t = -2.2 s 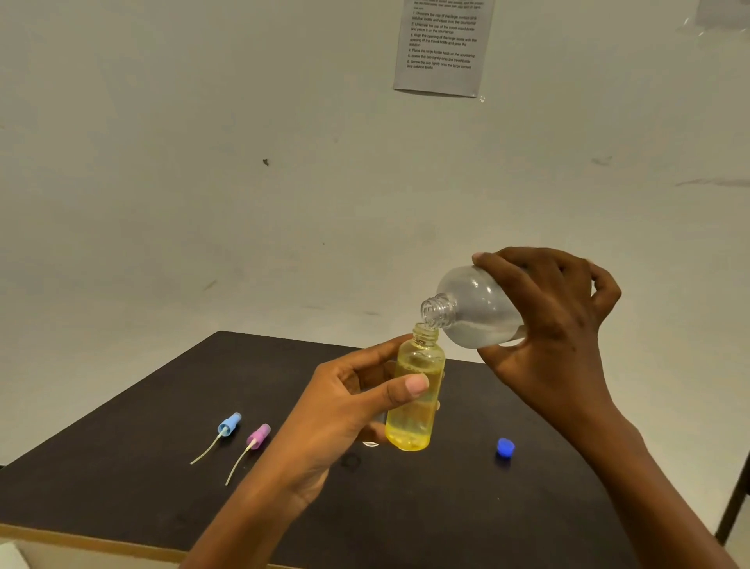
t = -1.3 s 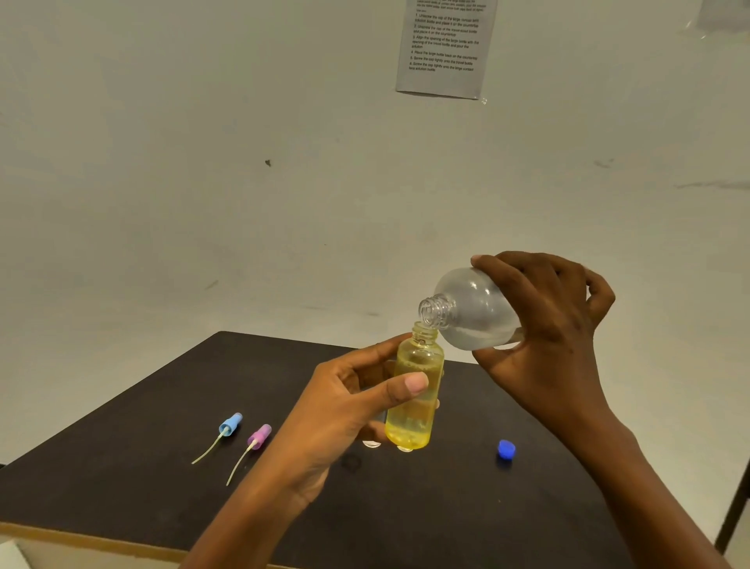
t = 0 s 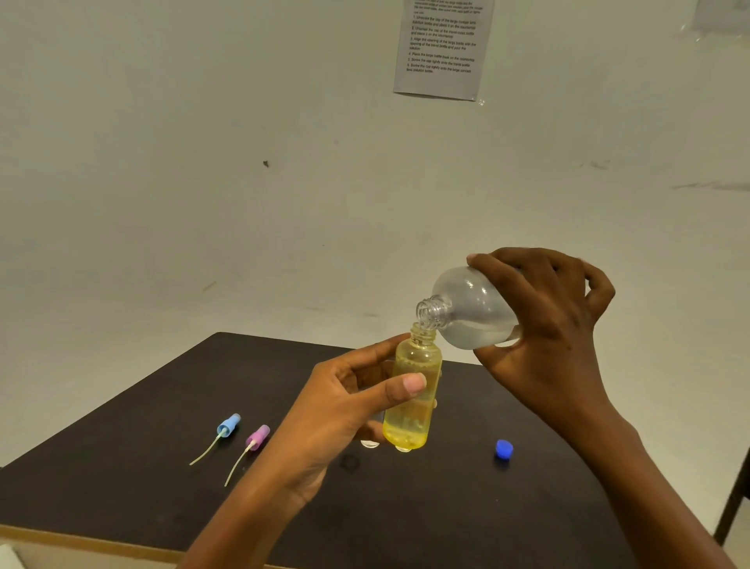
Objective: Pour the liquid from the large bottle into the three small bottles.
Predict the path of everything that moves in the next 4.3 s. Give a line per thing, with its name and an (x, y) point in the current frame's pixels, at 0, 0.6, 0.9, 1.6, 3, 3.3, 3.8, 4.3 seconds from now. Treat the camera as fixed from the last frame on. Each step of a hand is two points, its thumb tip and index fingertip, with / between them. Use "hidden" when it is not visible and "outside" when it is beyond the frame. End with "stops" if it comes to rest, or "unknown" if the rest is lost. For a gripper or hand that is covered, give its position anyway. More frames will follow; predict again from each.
large clear plastic bottle: (478, 309) (478, 309) (479, 309) (481, 309) (479, 313) (463, 326) (430, 372) (453, 413)
small yellow bottle: (412, 388) (413, 388) (413, 389) (414, 389) (414, 392) (407, 395) (385, 411) (359, 418)
left hand: (418, 390)/(421, 340) (418, 391)/(419, 338) (420, 392)/(421, 340) (421, 390)/(422, 339) (420, 393)/(419, 341) (415, 396)/(412, 352) (397, 412)/(392, 381) (366, 422)/(364, 400)
right hand: (476, 336)/(471, 258) (474, 336)/(471, 258) (474, 336)/(474, 258) (474, 335)/(474, 258) (471, 338)/(472, 263) (455, 350)/(461, 280) (419, 404)/(427, 347) (429, 412)/(461, 385)

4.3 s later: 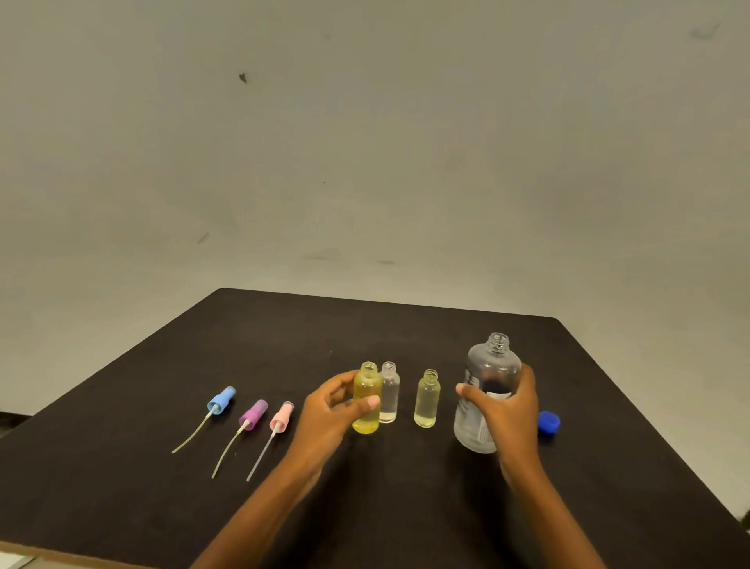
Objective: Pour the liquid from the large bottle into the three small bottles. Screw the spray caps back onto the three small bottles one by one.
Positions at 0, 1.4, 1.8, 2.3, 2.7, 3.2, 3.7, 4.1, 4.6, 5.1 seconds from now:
small yellow bottle: (367, 399) (347, 387) stops
light pink spray cap: (281, 418) (281, 418) (287, 414) (383, 396) (452, 376) (469, 323) (450, 354) (423, 418) (423, 438) (420, 440)
small pale yellowish clear bottle: (428, 399) (428, 399) (428, 399) (428, 399) (428, 399) (428, 397) (428, 405) (414, 472) (416, 479) (413, 483)
left hand: (375, 404)/(372, 376) (294, 441)/(273, 430) (286, 430)/(276, 426) (382, 407)/(382, 387) (459, 406)/(438, 361) (445, 392)/(430, 316) (443, 401)/(424, 314) (430, 463)/(401, 358) (423, 489)/(398, 411) (425, 490)/(413, 442)
right hand: (456, 388)/(497, 352) (476, 389)/(499, 356) (468, 398)/(476, 367) (443, 400)/(442, 392) (447, 376)/(456, 351) (466, 320)/(475, 301) (444, 357)/(447, 329) (420, 422)/(415, 388) (421, 444)/(416, 406) (406, 450)/(415, 418)

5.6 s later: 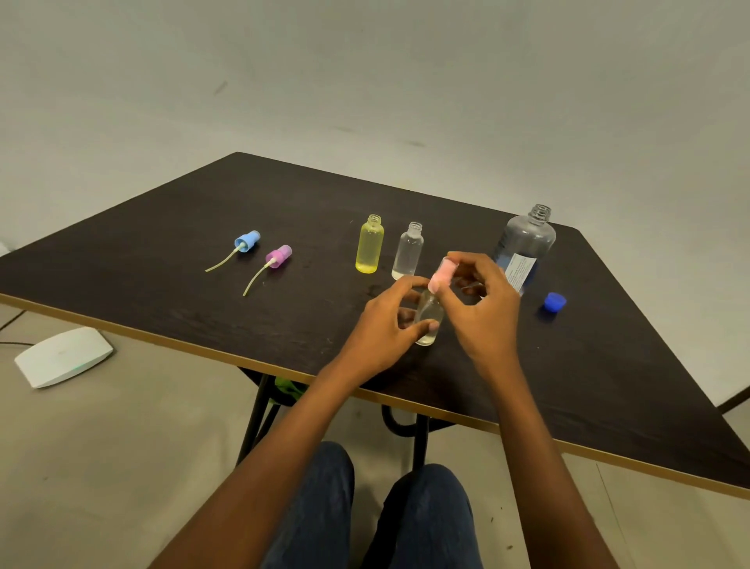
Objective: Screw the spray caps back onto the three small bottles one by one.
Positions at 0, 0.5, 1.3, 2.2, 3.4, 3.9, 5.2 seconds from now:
right hand: (435, 280)/(449, 255) (428, 278)/(469, 236) (438, 282)/(462, 244) (427, 285)/(462, 245) (434, 281)/(467, 237) (431, 290)/(458, 255) (419, 285)/(444, 298)

